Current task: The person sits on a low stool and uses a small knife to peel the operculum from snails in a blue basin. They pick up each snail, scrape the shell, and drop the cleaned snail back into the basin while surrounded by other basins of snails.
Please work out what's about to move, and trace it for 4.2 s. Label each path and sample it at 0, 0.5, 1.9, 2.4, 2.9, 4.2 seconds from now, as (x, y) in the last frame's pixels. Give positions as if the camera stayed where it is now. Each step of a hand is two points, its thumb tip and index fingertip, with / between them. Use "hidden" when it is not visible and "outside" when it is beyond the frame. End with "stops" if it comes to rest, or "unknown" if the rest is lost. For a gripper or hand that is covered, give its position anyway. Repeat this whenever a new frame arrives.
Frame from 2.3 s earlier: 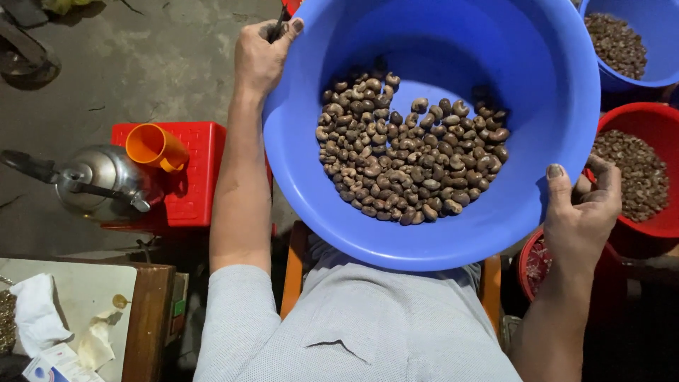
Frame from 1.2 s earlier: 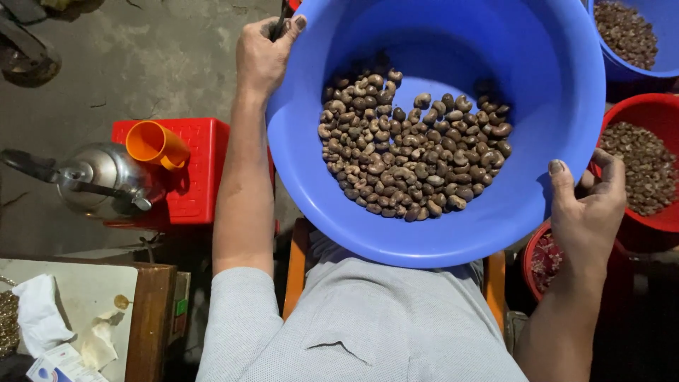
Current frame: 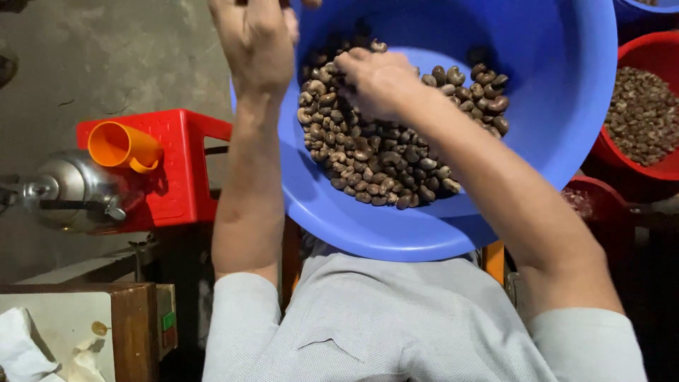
small black-handled knife: hidden (266, 74) (322, 123) (321, 122) (317, 123) (362, 54)
small brown snail: hidden hidden (374, 89) (371, 93) (370, 92) (402, 61)
left hand: outside (286, 57)/(305, 48) (353, 103)/(361, 90) (357, 103)/(364, 89) (356, 101)/(365, 89) (400, 51)/(406, 43)
right hand: (349, 94)/(349, 65) (368, 93)/(369, 76) (379, 95)/(368, 89) (373, 100)/(362, 96) (372, 105)/(362, 82) (406, 64)/(394, 53)

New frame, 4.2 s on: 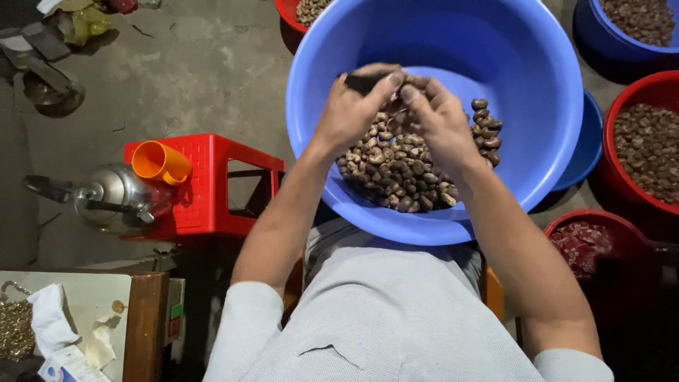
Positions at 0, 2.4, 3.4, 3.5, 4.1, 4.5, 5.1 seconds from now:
small black-handled knife: (367, 83) (379, 66) (375, 73) (373, 73) (370, 73) (373, 75) (377, 76)
left hand: (399, 80)/(406, 74) (407, 62)/(413, 55) (400, 70)/(406, 62) (400, 68)/(407, 61) (399, 66)/(406, 60) (403, 68)/(409, 63) (407, 76)/(414, 69)
right hand: (407, 91)/(398, 82) (621, 55)/(627, 65) (408, 82)/(412, 80) (404, 78)/(407, 76) (425, 69)/(424, 63) (405, 82)/(410, 62) (409, 91)/(411, 63)

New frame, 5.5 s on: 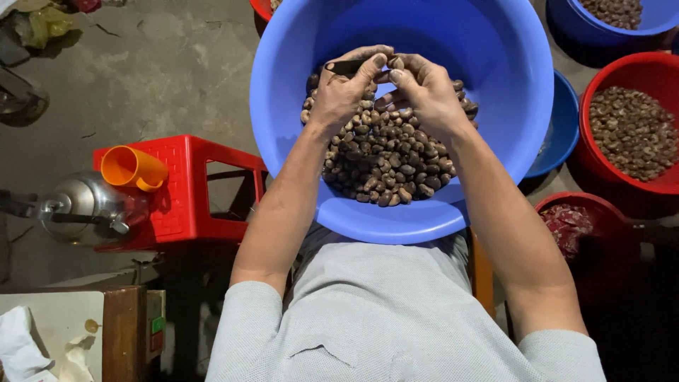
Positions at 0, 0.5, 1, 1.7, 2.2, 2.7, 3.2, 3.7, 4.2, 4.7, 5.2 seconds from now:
small black-handled knife: (351, 67) (340, 59) (347, 61) (353, 62) (354, 66) (351, 65) (359, 69) (354, 65) (351, 64) (343, 60) (346, 62)
left hand: (383, 64)/(391, 55) (372, 52)/(374, 44) (374, 54)/(379, 50) (377, 54)/(381, 46) (381, 60)/(390, 51) (380, 59)/(388, 53) (387, 65)/(394, 55) (384, 61)/(391, 59) (380, 57)/(387, 52) (372, 50)/(377, 46) (374, 56)/(379, 51)
right hand: (395, 74)/(387, 61) (525, 47)/(519, 61) (436, 75)/(438, 64) (398, 67)/(392, 71) (391, 66)/(390, 56) (394, 65)/(395, 56) (395, 72)/(395, 48) (393, 73)/(384, 52) (393, 71)/(386, 51) (556, 7)/(557, 21) (422, 115)/(409, 94)

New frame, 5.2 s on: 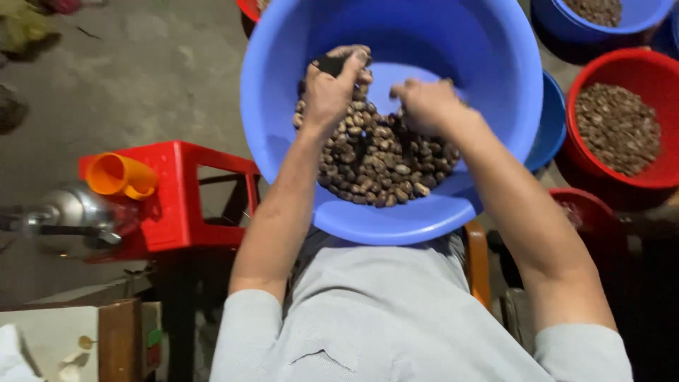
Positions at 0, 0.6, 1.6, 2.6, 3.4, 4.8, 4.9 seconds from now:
left hand: (362, 58)/(367, 53) (365, 59)/(371, 53) (363, 57)/(374, 52) (372, 64)/(379, 56) (367, 62)/(377, 55) (368, 65)/(377, 58) (370, 67)/(379, 60)
right hand: (412, 115)/(397, 95) (378, 83)/(378, 74) (383, 66)/(386, 51) (382, 74)/(379, 48) (376, 79)/(374, 52) (382, 74)/(377, 57) (381, 76)/(377, 56)

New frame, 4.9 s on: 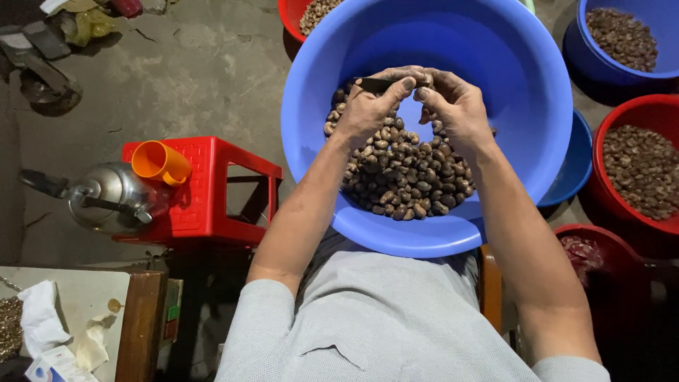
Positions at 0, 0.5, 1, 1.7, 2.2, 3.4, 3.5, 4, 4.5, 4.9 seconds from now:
small brown snail: (424, 82) (444, 75) hidden hidden hidden hidden hidden hidden hidden hidden
left hand: (411, 83)/(420, 78) (405, 74)/(410, 71) stops
right hand: (419, 93)/(417, 74) (442, 82)/(439, 63) unknown

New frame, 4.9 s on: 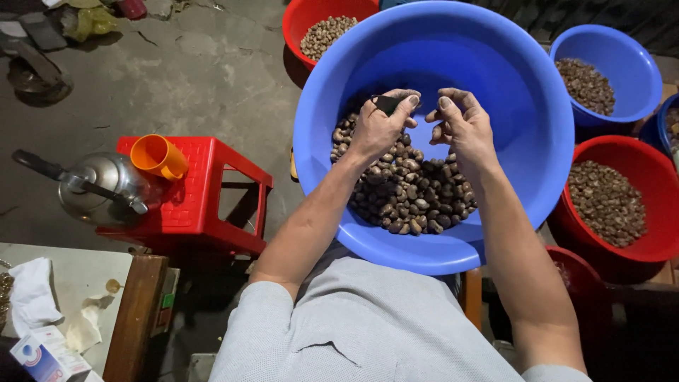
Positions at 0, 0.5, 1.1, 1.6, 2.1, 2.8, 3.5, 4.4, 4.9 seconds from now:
small brown snail: (442, 101) (429, 103) (426, 102) (427, 105) (426, 106) hidden hidden hidden hidden
right hand: (445, 97)/(444, 93) (428, 103)/(429, 95) (420, 109)/(422, 92) (421, 116)/(417, 96) (422, 116)/(415, 101) (539, 85)/(544, 97) (450, 144)/(459, 140) (419, 113)/(423, 105) (424, 113)/(432, 106)

